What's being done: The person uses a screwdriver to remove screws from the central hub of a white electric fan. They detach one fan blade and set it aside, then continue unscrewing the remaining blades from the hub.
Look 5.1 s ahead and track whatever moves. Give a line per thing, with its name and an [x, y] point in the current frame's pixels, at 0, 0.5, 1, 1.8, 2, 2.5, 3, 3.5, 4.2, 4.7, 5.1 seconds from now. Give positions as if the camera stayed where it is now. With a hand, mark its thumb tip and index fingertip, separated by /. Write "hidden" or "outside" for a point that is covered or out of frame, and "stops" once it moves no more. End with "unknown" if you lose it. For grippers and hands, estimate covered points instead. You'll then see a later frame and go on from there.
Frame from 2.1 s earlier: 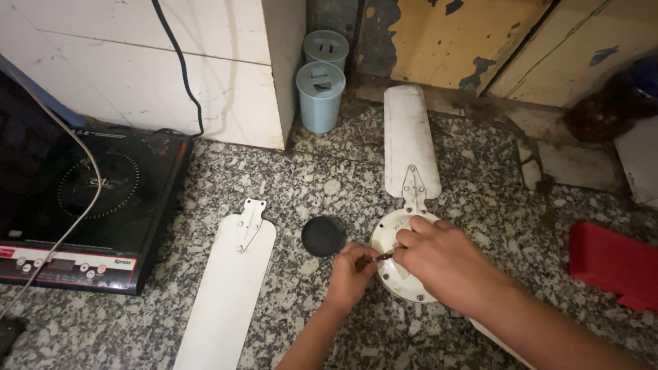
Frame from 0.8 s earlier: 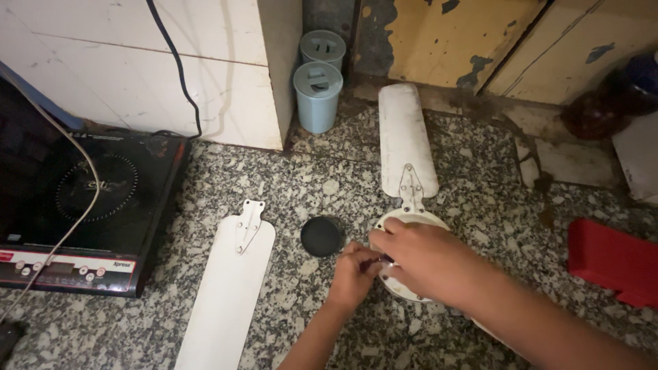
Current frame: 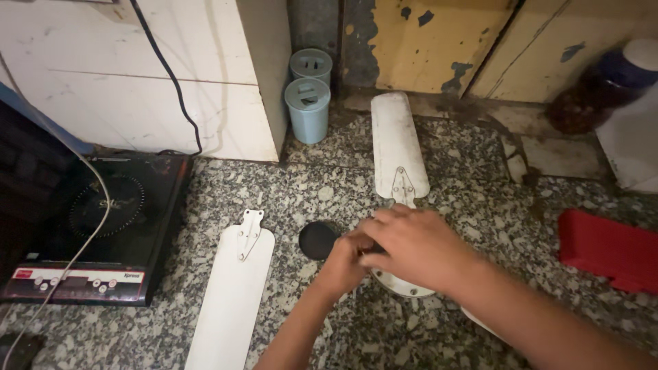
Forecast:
black-handled screwdriver: [374, 248] [378, 245] [377, 245] [381, 238] [377, 239] [375, 238] [381, 229] [377, 236] [374, 234] [374, 227] [376, 227]
left hand: [378, 260]/[378, 248] [385, 257]/[384, 239] [383, 257]/[384, 241] [385, 253]/[387, 236] [385, 251]/[383, 235] [383, 250]/[382, 235] [384, 249]/[381, 238] [384, 248]/[382, 232] [381, 245]/[380, 232] stops
right hand: [360, 264]/[366, 231] [374, 260]/[372, 236] [394, 252]/[380, 236] [389, 248]/[400, 239] [376, 253]/[368, 220] [384, 251]/[381, 230] [380, 245]/[398, 228] [383, 245]/[376, 226] [383, 245]/[376, 226] [376, 237]/[382, 220] [379, 249]/[395, 228]

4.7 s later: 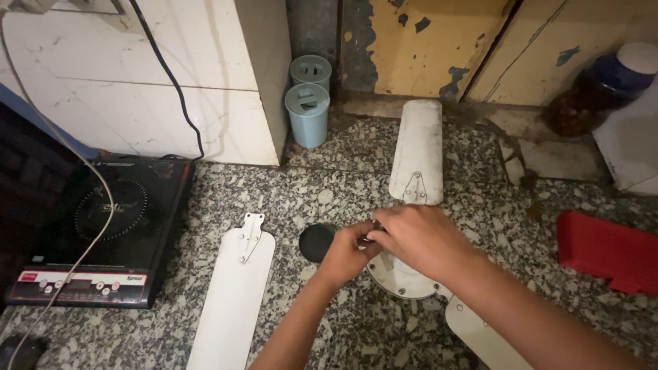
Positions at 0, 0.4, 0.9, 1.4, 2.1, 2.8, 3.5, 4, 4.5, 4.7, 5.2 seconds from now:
black-handled screwdriver: [374, 229] [376, 230] [374, 236] [377, 234] [371, 231] [382, 236] [385, 237] [384, 235] [395, 217] [419, 222] [488, 308]
left hand: [382, 244]/[381, 234] [383, 248]/[381, 239] [383, 245]/[382, 234] [384, 246]/[382, 235] [379, 243]/[381, 229] [388, 268]/[375, 259] [388, 269]/[373, 257] [388, 270]/[372, 257] [386, 269]/[373, 255] [379, 264]/[367, 248] [388, 300]/[377, 289]
right hand: [376, 238]/[382, 222] [379, 250]/[395, 230] [379, 247]/[370, 221] [387, 247]/[384, 226] [385, 241]/[363, 208] [400, 239]/[395, 231] [396, 246]/[401, 237] [388, 244]/[397, 234] [393, 231]/[396, 220] [421, 234]/[424, 220] [487, 302]/[490, 297]

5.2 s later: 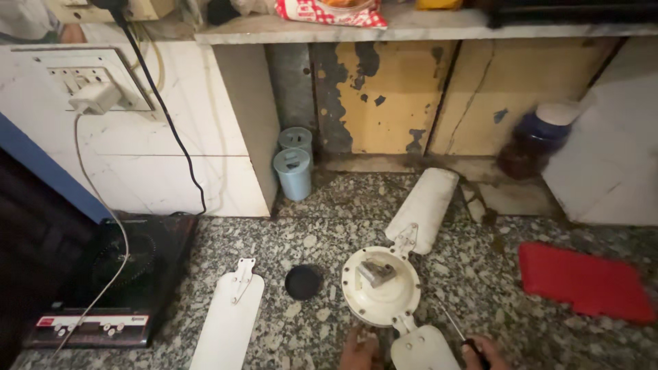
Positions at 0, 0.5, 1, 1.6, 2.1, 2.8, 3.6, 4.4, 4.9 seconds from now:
white ceiling fan with two blades: [381, 285] [375, 278] [384, 274] [382, 279] [381, 284] [376, 274] [364, 282] stops
black-handled screwdriver: [464, 338] [453, 348] outside [420, 357] [406, 325] [399, 308] [362, 291] [357, 288] [349, 283]
left hand: [373, 336]/[363, 327] [390, 361]/[391, 357] [346, 361]/[351, 348] [329, 358]/[327, 349] [299, 337]/[295, 325] [342, 334]/[313, 285] [343, 355]/[317, 289] stops
right hand: [461, 331]/[466, 328] [451, 352]/[452, 346] outside [422, 365]/[419, 357] [409, 334]/[406, 320] [403, 311]/[400, 307] [365, 299]/[366, 285] [363, 297]/[361, 285] [348, 279]/[363, 272]

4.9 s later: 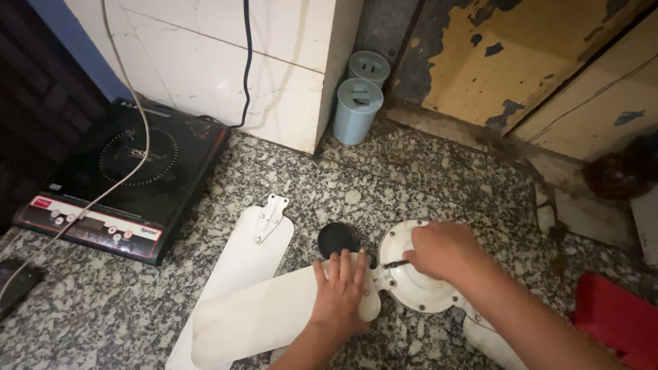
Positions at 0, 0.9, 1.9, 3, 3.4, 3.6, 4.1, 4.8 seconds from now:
right hand: [406, 257]/[425, 254] [401, 257]/[416, 251] [411, 265]/[428, 254] [412, 260]/[431, 261] [409, 255]/[427, 251] [404, 255]/[421, 249] [403, 260]/[407, 253] [414, 274]/[425, 265]

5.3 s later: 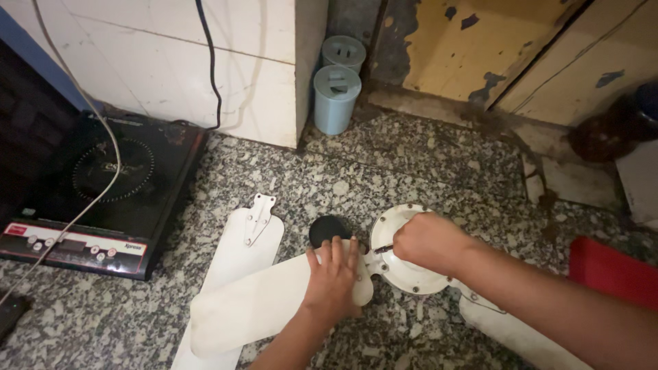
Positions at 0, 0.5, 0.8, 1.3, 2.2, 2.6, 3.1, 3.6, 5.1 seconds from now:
left hand: [357, 318]/[351, 239] [355, 317]/[352, 239] [355, 318]/[352, 239] [355, 317]/[353, 238] [352, 313]/[352, 238] [354, 312]/[353, 238] [364, 314]/[357, 235] [386, 254]/[383, 234] [389, 251]/[389, 236]
right hand: [417, 250]/[418, 252] [406, 258]/[417, 249] [411, 258]/[415, 253] [401, 250]/[416, 241] [409, 253]/[409, 251] [399, 248]/[410, 243] [395, 240]/[399, 232] [385, 225]/[401, 229] [394, 240]/[398, 225]

